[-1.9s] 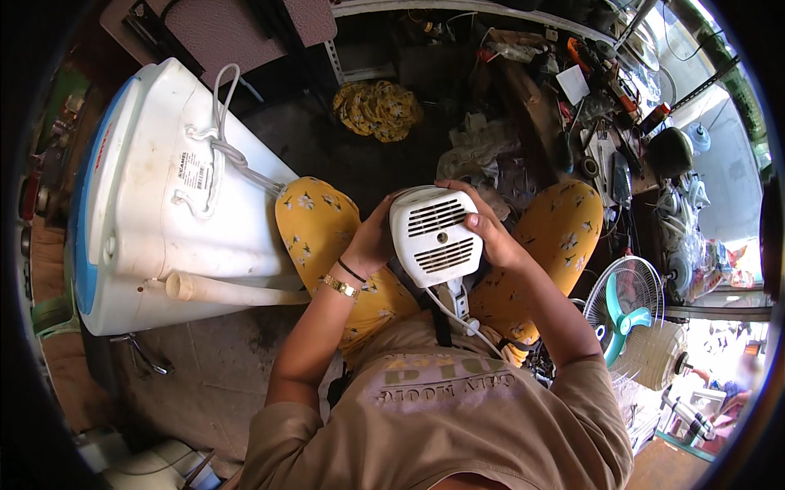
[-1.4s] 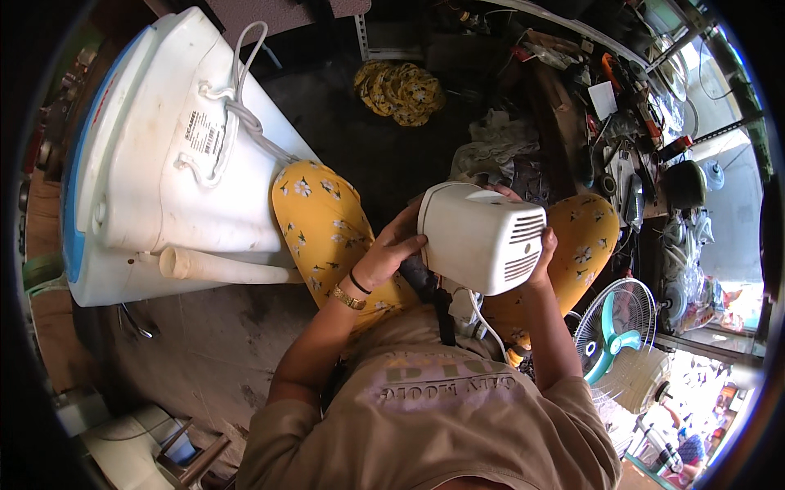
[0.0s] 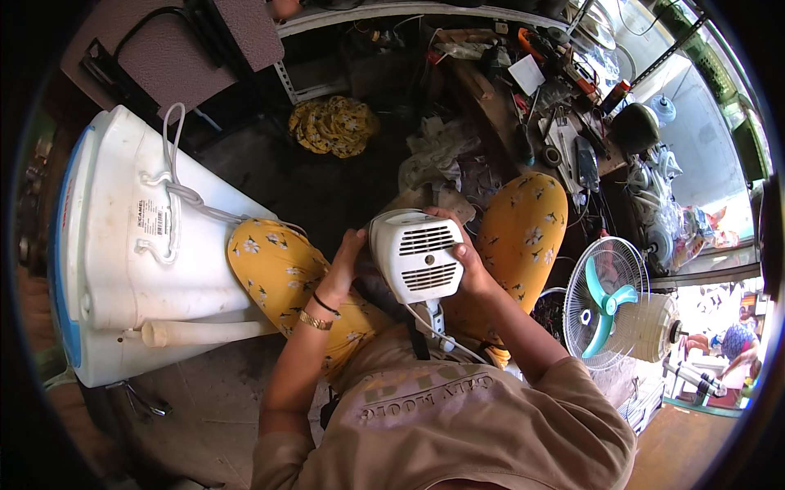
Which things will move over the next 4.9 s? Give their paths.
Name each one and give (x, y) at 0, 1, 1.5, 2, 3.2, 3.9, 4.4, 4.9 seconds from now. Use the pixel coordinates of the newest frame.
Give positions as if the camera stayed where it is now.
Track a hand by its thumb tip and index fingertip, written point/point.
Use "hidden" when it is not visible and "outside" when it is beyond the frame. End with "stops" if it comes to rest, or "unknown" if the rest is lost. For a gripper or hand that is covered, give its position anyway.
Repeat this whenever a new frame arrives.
white fan motor housing: (418, 256) (403, 267) (401, 275) (375, 275) (397, 280) (406, 284) stops
left hand: (361, 231)/(373, 233) (407, 220)/(407, 225) (411, 221)/(423, 225) (383, 219)/(406, 231) (408, 226)/(420, 238) (413, 227)/(423, 234) (409, 228)/(420, 232) (399, 217)/(417, 228)
right hand: (460, 246)/(427, 214) (433, 249)/(412, 220) (447, 281)/(422, 225) (426, 292)/(421, 266) (424, 314)/(417, 238) (423, 316)/(402, 245) (432, 318)/(416, 237) (447, 323)/(427, 251)

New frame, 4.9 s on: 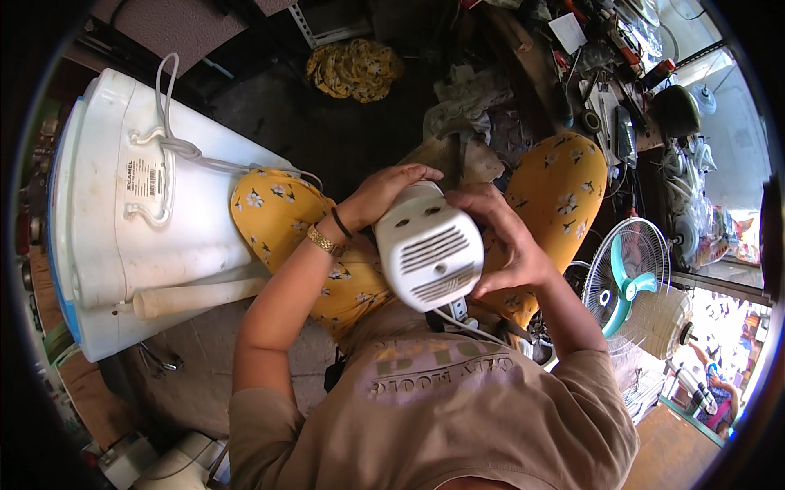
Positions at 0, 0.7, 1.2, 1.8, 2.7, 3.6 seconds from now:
white fan motor housing: (428, 249) (418, 258) (438, 256) (431, 250) (451, 231) (442, 233)
left hand: (420, 169)/(439, 183) (436, 182)/(445, 190) (430, 185)/(450, 194) (418, 186)/(442, 194) (406, 188)/(435, 171) (387, 187)/(426, 180)
right hand: (466, 296)/(450, 212) (445, 293)/(430, 225) (477, 284)/(459, 223) (444, 319)/(435, 251) (455, 301)/(491, 203) (454, 281)/(473, 185)

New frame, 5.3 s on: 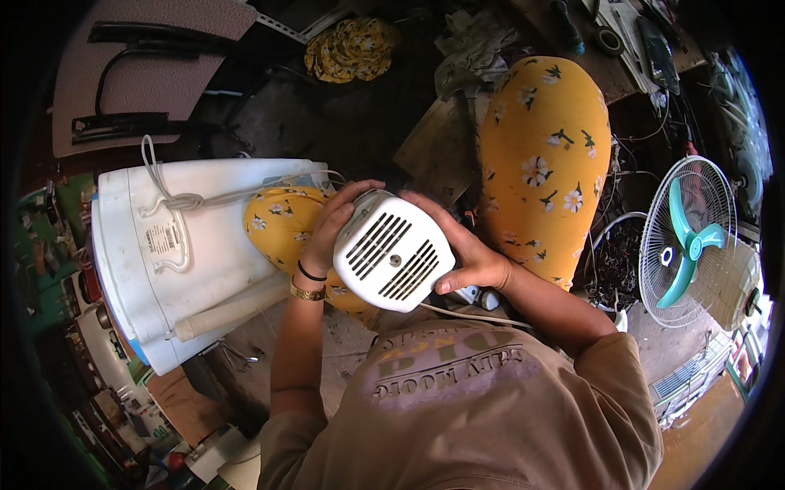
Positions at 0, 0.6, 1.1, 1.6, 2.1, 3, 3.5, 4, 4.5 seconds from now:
white fan motor housing: (392, 251) (388, 260) (395, 253) (404, 256) (398, 253) (414, 238) (434, 217) (442, 202) (425, 189)
left hand: (351, 205)/(378, 186) (351, 222)/(378, 187) (365, 210)/(392, 184) (372, 212)/(397, 190) (371, 207)/(396, 191) (362, 196)/(373, 183) (371, 203)/(381, 183) (419, 253)/(369, 191) (421, 237)/(370, 186)
right hand: (443, 292)/(408, 198) (442, 293)/(410, 213) (437, 272)/(414, 200) (443, 271)/(418, 201) (435, 268)/(416, 204) (455, 247)/(432, 195) (484, 230)/(459, 187) (499, 208)/(460, 183) (453, 205)/(453, 161)

